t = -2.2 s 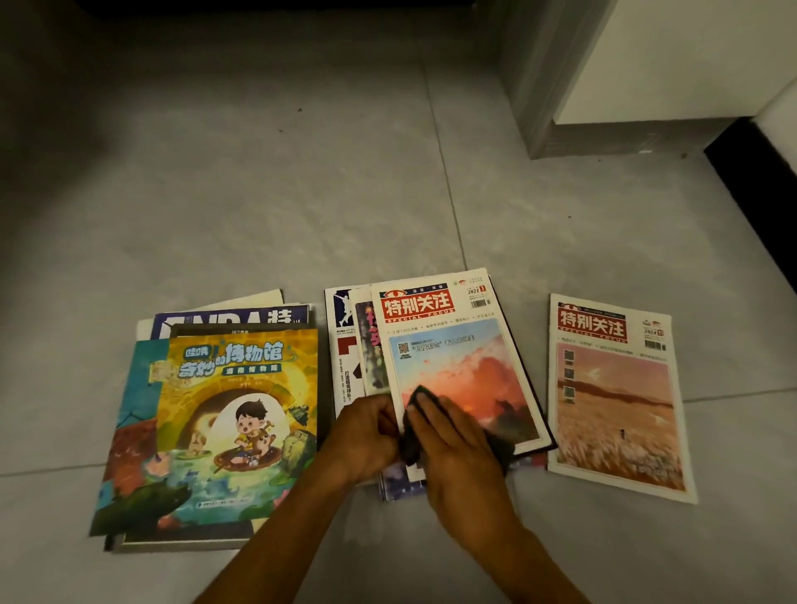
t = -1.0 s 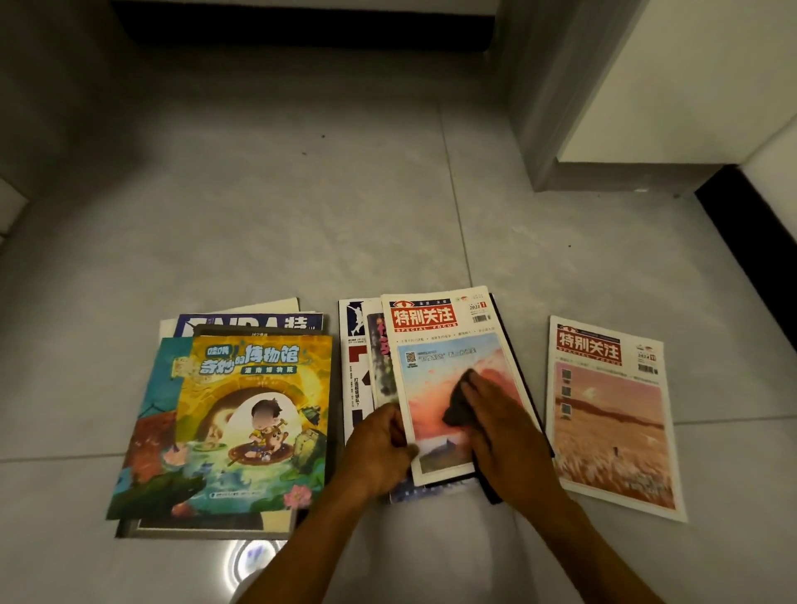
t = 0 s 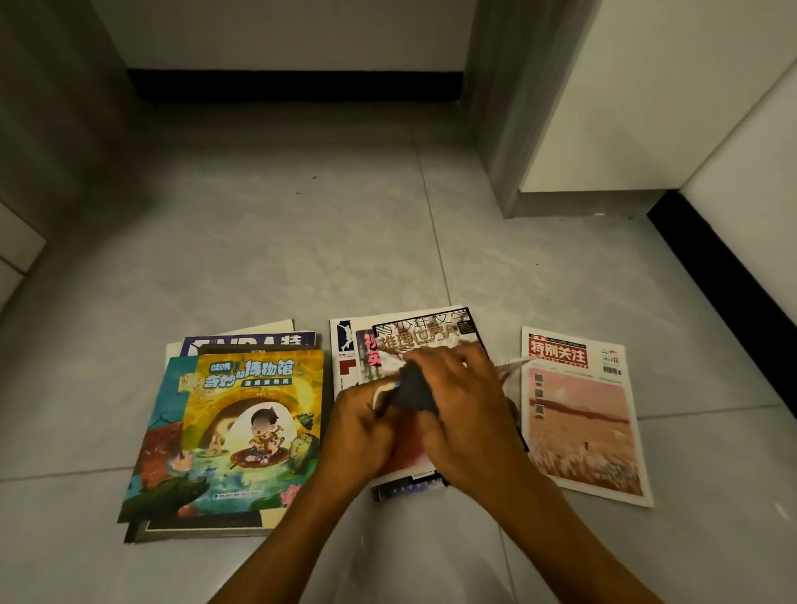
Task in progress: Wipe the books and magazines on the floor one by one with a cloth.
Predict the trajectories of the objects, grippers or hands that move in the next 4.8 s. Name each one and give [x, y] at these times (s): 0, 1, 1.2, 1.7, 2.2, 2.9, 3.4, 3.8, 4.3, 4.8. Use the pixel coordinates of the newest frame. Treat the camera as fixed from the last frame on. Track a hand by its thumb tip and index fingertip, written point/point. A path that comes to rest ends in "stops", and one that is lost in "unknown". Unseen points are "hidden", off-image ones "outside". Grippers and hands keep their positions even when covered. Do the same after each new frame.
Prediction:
dark gray cloth: [421, 389] [528, 413] [542, 393] [509, 359] [458, 396] [426, 402] [436, 353] [415, 355] [425, 394] [442, 359]
magazine with pink cloud cover: [436, 405] [469, 406] [473, 400] [442, 424] stops
left hand: [408, 392]/[426, 392] [424, 462]/[419, 423] [400, 411]/[420, 429] [400, 426]/[402, 415] [394, 433]/[389, 433] [392, 434]/[383, 437] stops
right hand: [421, 406]/[412, 351] [486, 403]/[480, 390] [499, 388]/[492, 382] [485, 376]/[505, 346] [452, 420]/[460, 383] [423, 415]/[418, 380] [425, 375]/[430, 328] [408, 374]/[399, 334] [421, 422]/[411, 375] [431, 376]/[428, 337]

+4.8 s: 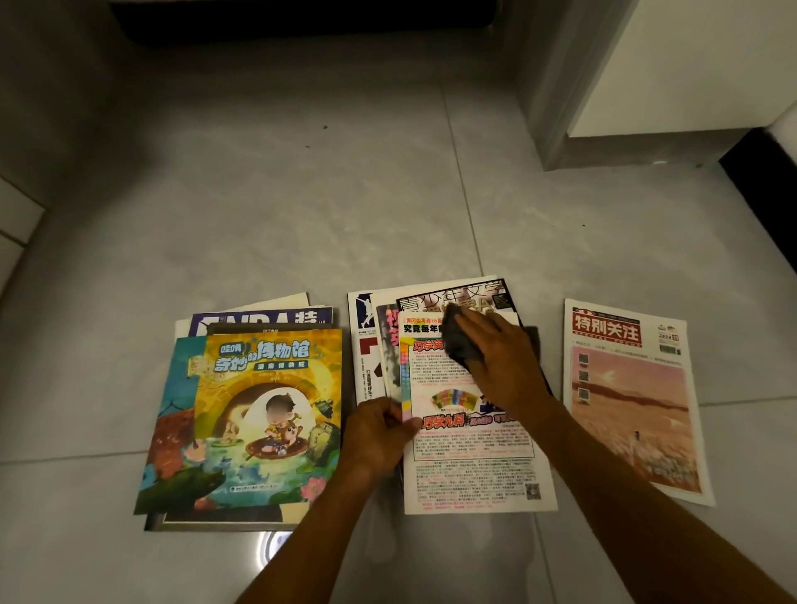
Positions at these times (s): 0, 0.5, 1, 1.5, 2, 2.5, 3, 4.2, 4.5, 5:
dark gray cloth: [473, 339] [499, 430] [508, 401] [505, 340] [492, 489] [627, 488] [655, 553] [469, 401] [479, 373] [446, 388]
magazine with pink cloud cover: [471, 408] [468, 410] [468, 412] [466, 412] [464, 409] [577, 338] [652, 399] stops
black-bordered magazine with chained girl cover: [476, 371] [476, 371] [476, 371] [476, 371] [476, 371] [476, 371] [475, 375] [463, 391] stops
left hand: [417, 421]/[405, 427] [412, 418]/[405, 428] [413, 419]/[404, 426] [412, 416]/[406, 426] [409, 417]/[408, 426] [480, 385]/[490, 394] [447, 437]/[439, 429] [416, 424]/[402, 402] [418, 428]/[405, 408] [419, 430]/[401, 412]
right hand: [461, 358]/[457, 313] [468, 467]/[468, 410] [489, 418]/[498, 372] [495, 362]/[505, 321] [437, 546]/[445, 457] [616, 439]/[638, 424] [640, 493]/[636, 509] [447, 428]/[466, 387] [456, 405]/[466, 365] [434, 410]/[434, 376]

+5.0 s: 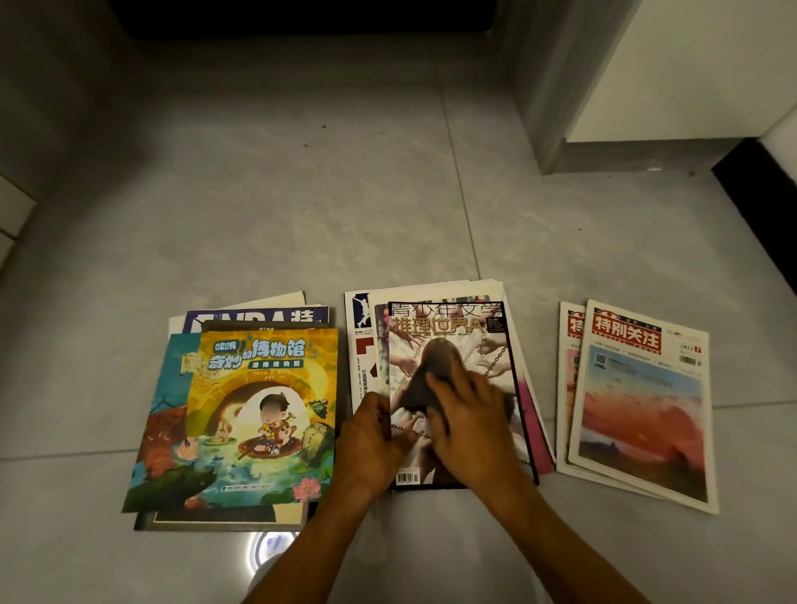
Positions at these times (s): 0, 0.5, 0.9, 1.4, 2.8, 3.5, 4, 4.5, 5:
dark gray cloth: [442, 389] [434, 385] [434, 363] [424, 332] [435, 345] [465, 407] [439, 381] [452, 477] [494, 460]
left hand: [415, 430]/[397, 412] [415, 429]/[395, 411] [413, 427]/[394, 418] [412, 426]/[396, 419] [413, 429]/[397, 419] [414, 429]/[398, 419] [411, 434]/[398, 426] [399, 407]/[403, 414] [400, 424]/[388, 422]
right hand: [430, 410]/[429, 376] [422, 407]/[428, 379] [420, 389]/[416, 345] [407, 343]/[394, 306] [423, 368]/[416, 323] [454, 426]/[452, 375] [419, 408]/[414, 354] [450, 528]/[417, 448] [478, 500]/[474, 437]

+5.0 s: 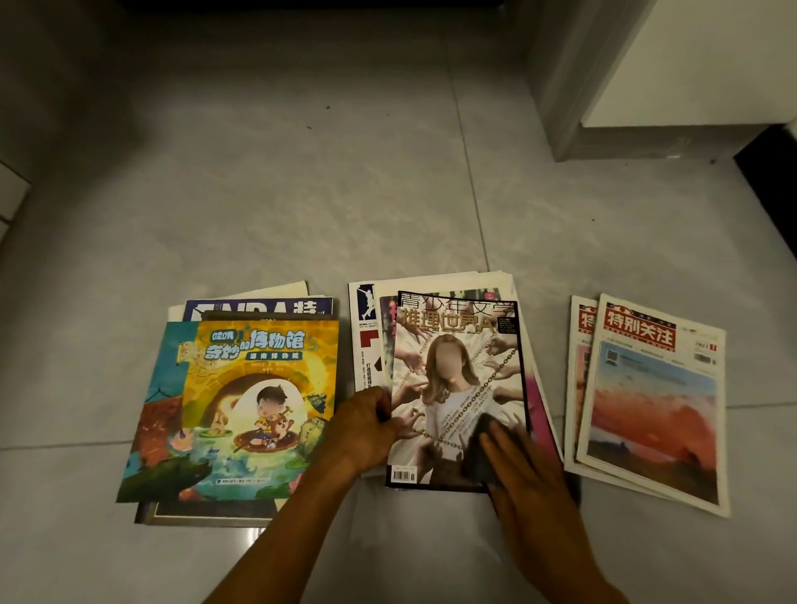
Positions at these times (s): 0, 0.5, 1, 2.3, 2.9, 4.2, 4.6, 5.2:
dark gray cloth: [501, 458] [492, 316] [477, 371] [505, 370] [571, 424] [490, 375] [494, 341] [438, 341]
black-bordered magazine with chained girl cover: [456, 389] [463, 391] [469, 387] [484, 417] [483, 392] [460, 410] stops
left hand: [406, 419]/[393, 418] [407, 414]/[402, 406] [411, 398]/[405, 391] [436, 409]/[442, 398] [495, 504]/[492, 406] [413, 409]/[415, 414] [418, 407]/[406, 429] [411, 409]/[404, 428]
right hand: [484, 498]/[481, 435] [474, 329]/[482, 290] [469, 391]/[480, 337] [520, 373]/[513, 336] [518, 385]/[502, 382] [470, 401]/[479, 367] [473, 367]/[485, 328] [427, 364]/[417, 330]

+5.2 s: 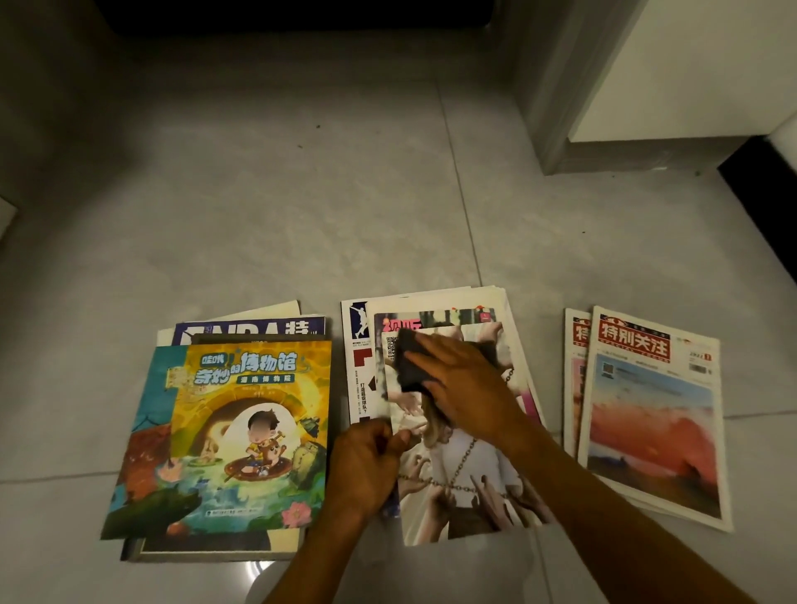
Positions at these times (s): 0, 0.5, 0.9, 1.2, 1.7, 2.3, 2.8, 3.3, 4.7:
dark gray cloth: [433, 359] [426, 356] [450, 503] [440, 447] [472, 334] [519, 365] [506, 438] [528, 444] [521, 435]
black-bordered magazine with chained girl cover: [463, 428] [463, 424] [460, 425] [458, 424] [438, 407] [444, 410] [402, 325] [438, 344] [660, 401]
left hand: [408, 430]/[400, 450] [409, 429]/[404, 447] [394, 421]/[397, 447] [394, 420]/[400, 445] [418, 418]/[417, 418] [405, 428]/[411, 404] [395, 385]/[377, 358] [465, 381]/[452, 345] [408, 453]/[396, 447]
right hand: [423, 382]/[411, 348] [422, 373]/[409, 341] [439, 528]/[416, 486] [424, 476]/[417, 437] [458, 347]/[460, 316] [509, 333]/[523, 305] [496, 395]/[516, 369] [521, 449]/[533, 411] [485, 414]/[506, 388]

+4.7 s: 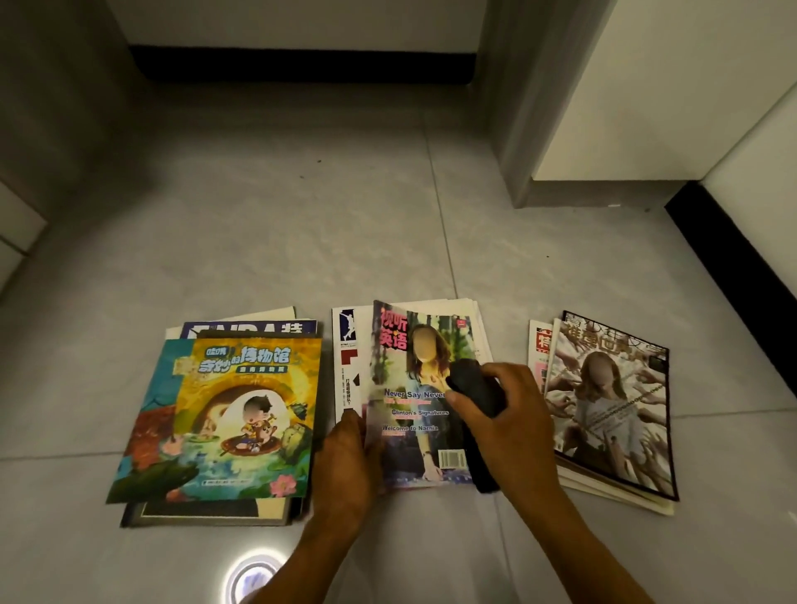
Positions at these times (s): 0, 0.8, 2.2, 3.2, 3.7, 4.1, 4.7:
dark gray cloth: [477, 411] [445, 392] [390, 334] [393, 484] [381, 363] [381, 362] [480, 459]
left hand: [383, 435]/[373, 430] [389, 440]/[376, 434] [386, 445]/[372, 389] [375, 414]/[384, 407] [403, 450]/[383, 402] stops
right hand: [447, 393]/[466, 373] [442, 412]/[448, 385] [383, 349]/[375, 329] [392, 501]/[375, 477] [380, 376]/[368, 350] [377, 385]/[364, 358] [470, 470]/[460, 442]

